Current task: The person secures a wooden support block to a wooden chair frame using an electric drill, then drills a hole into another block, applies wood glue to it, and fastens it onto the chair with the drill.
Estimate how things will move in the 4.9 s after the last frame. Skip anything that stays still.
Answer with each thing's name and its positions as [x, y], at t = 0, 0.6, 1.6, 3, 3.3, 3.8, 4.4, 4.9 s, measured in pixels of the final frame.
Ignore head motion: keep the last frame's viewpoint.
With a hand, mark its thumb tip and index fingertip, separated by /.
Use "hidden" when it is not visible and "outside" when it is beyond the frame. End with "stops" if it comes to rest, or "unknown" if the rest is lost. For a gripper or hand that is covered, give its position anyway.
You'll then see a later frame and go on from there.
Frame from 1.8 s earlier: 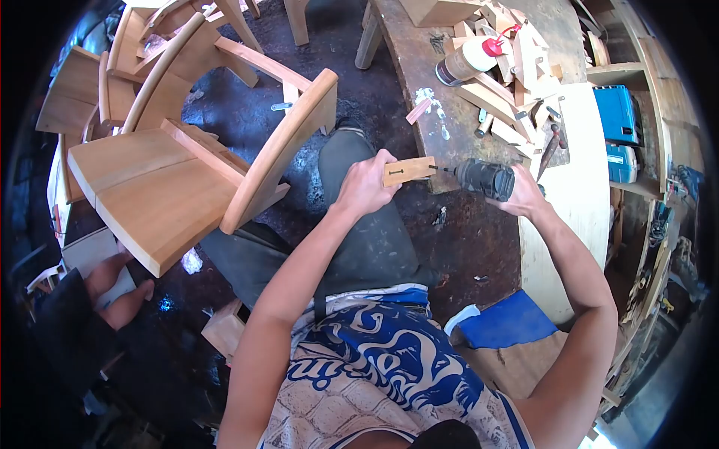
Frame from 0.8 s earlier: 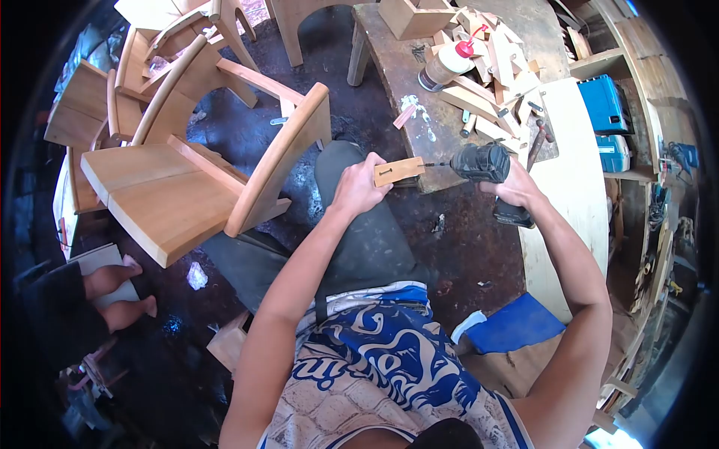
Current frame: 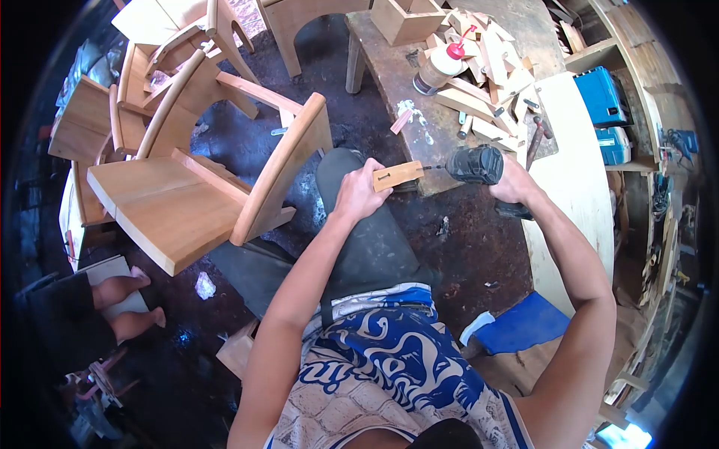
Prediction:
wooden support block with metal tab: [398, 174] [399, 174] [333, 179] [324, 208] [326, 224] [332, 247] [338, 262] [342, 262]
cordless drill: [477, 167] [475, 169] [504, 156] [492, 155] stops
wood glue bottle: [438, 70] [438, 70] [438, 70] [661, 385] [418, 205] [411, 176] [409, 188] [419, 180]
right hand: [486, 183]/[480, 165] [487, 184]/[485, 170] [484, 153]/[496, 151] unknown

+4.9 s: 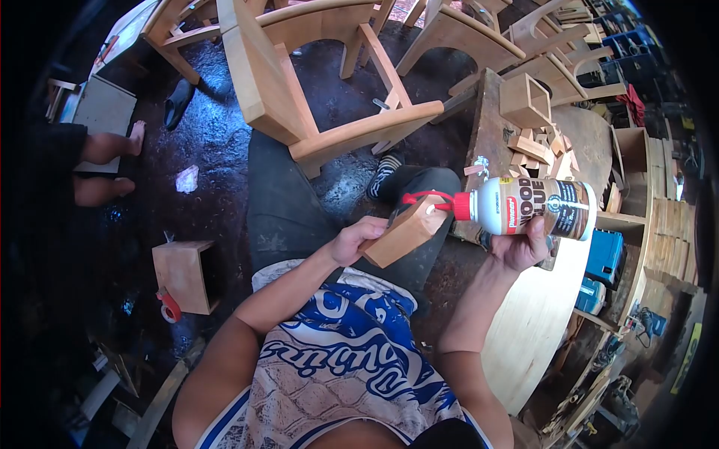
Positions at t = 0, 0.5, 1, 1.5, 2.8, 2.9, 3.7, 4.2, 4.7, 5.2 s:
wooden support block with metal tab: [406, 231] [404, 223] [414, 196] [434, 184] [405, 198] [406, 196] [411, 181] [417, 153] [426, 163] [430, 173]
wood glue bottle: [529, 208] [525, 212] [519, 221] [529, 233] [527, 147] [525, 146] [523, 153] stops
thin wooden spreader stick: [474, 169] [474, 169] [474, 169] [474, 169] [474, 169] [474, 169] [477, 171] [475, 187] [446, 206] [437, 215]
left hand: [376, 231]/[405, 235] [377, 222]/[407, 228] [391, 198]/[417, 193] [414, 183]/[439, 184] [395, 201]/[408, 195] [397, 200]/[408, 194] [396, 182]/[415, 177] [400, 156]/[419, 151] [405, 151]/[429, 157] [413, 160]/[434, 170]
right hand: [541, 225]/[540, 185] [535, 232]/[540, 188] [535, 252]/[545, 183] [537, 266]/[561, 197] [533, 150]/[525, 134] [533, 150]/[521, 132] [469, 175]/[476, 174] [487, 206]/[486, 194] [459, 228]/[462, 222] [460, 231]/[459, 224]

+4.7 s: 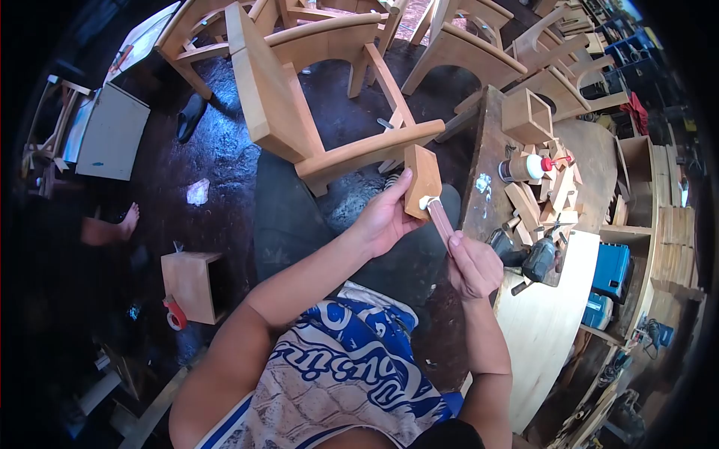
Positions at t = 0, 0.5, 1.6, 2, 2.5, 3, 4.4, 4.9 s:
wooden support block with metal tab: [422, 181] [426, 190] [428, 195] [425, 197] [424, 228] [422, 230] [389, 210] [352, 202]
thin wooden spreader stick: [442, 222] [433, 230] [439, 235] [475, 225] [451, 224] [459, 227] [489, 199] [480, 185]
left hand: [401, 169]/[426, 174] [408, 178]/[430, 187] [410, 181]/[433, 194] [403, 212]/[420, 211] [407, 254]/[422, 238] [402, 253]/[417, 243] [374, 228]/[387, 221] [337, 218]/[352, 212]
right hand: [453, 243]/[455, 237] [454, 246]/[452, 238] [458, 253]/[454, 245] [486, 246]/[488, 240] [469, 237]/[470, 230] [474, 241]/[475, 236] [490, 201]/[491, 194] [469, 180]/[475, 177]

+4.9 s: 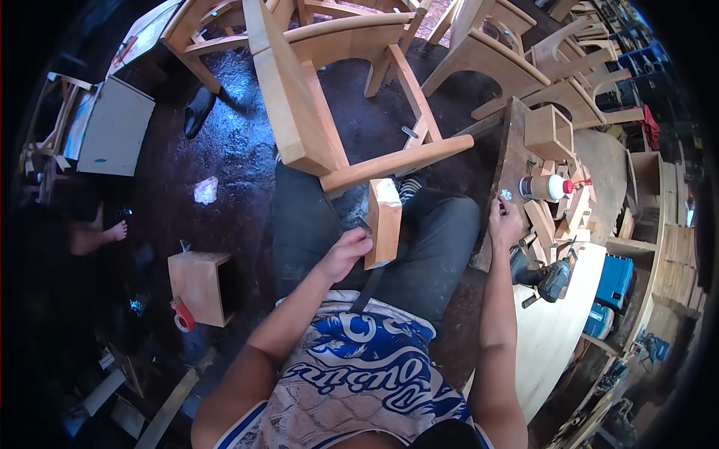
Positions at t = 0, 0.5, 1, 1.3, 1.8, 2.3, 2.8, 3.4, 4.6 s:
wooden support block with metal tab: [383, 223] [380, 214] [370, 212] [373, 215] [402, 173] [434, 129] [452, 122] [451, 112] [455, 140]
wooden chair frame: [327, 117] [323, 115] [310, 124] [316, 123] [355, 110] [355, 110] [351, 124] [348, 105] [343, 118]
left hand: [367, 240]/[381, 233] [362, 233]/[377, 232] [362, 232]/[372, 224] [369, 235]/[371, 208] [387, 193]/[389, 161] [304, 49]/[266, 17] [280, 32]/[272, 20] [290, 4]/outside [267, 31]/[255, 4]
right hand: [494, 200]/[500, 197] [416, 165]/[433, 139] [391, 189]/[412, 170] [406, 188]/[419, 173] [428, 181]/[425, 143] [444, 150]/[453, 140] [455, 141]/[471, 136] [450, 132]/[468, 129] [451, 163]/[470, 161]

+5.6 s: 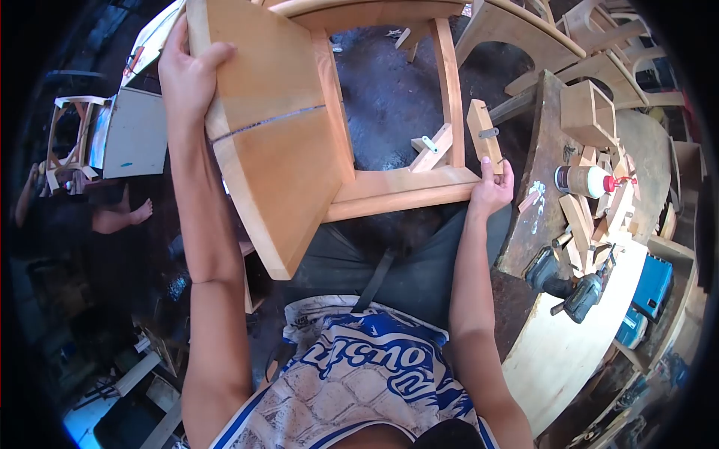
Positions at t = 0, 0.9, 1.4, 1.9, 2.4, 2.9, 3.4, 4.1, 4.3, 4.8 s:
wooden support block with metal tab: [485, 136] [394, 148] [371, 152] [372, 175] [375, 174] [369, 164] [369, 173] stops
wooden chair frame: [335, 109] [323, 131] [321, 140] [327, 138] [323, 127] stops
left hand: [225, 47]/[206, 16] [209, 115]/[171, 74] [201, 150]/[169, 113] [201, 151]/[173, 115] [384, 134]/[395, 112] [364, 132]/[369, 123] [348, 152]/[354, 149] [346, 159]/[351, 149] stops
right hand: [487, 158]/[502, 158] [419, 168]/[417, 166] [388, 175]/[378, 167] [397, 187]/[388, 175] [395, 187]/[389, 174] [395, 177]/[389, 171] [393, 186]/[384, 173] [388, 188]/[382, 174] stops

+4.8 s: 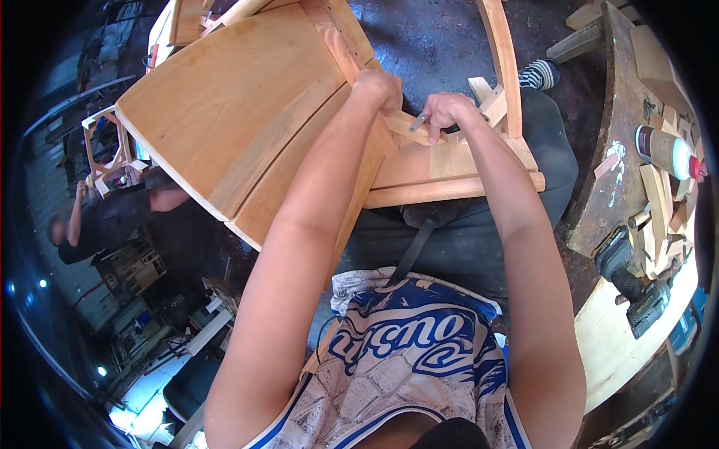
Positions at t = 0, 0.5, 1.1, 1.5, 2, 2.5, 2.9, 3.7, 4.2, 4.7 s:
wooden support block with metal tab: [409, 128] [408, 129] [409, 129] [410, 129] [409, 129] [410, 131] [409, 130] [407, 129] [424, 135] [431, 138]
left hand: [383, 112]/[390, 101] [385, 114]/[390, 103] [385, 115]/[390, 103] [384, 115]/[391, 103] [384, 115]/[391, 103] [385, 118]/[390, 105] [384, 111]/[393, 109] [385, 110]/[390, 111] [415, 129]/[422, 96] [423, 145]/[429, 125]
right hand: [437, 142]/[431, 125] [437, 144]/[432, 124] [437, 145]/[432, 124] [437, 146]/[432, 124] [437, 146]/[433, 126] [439, 145]/[435, 130] [438, 145]/[434, 131] [437, 144]/[434, 130] [437, 145]/[435, 130] [444, 132]/[439, 109]

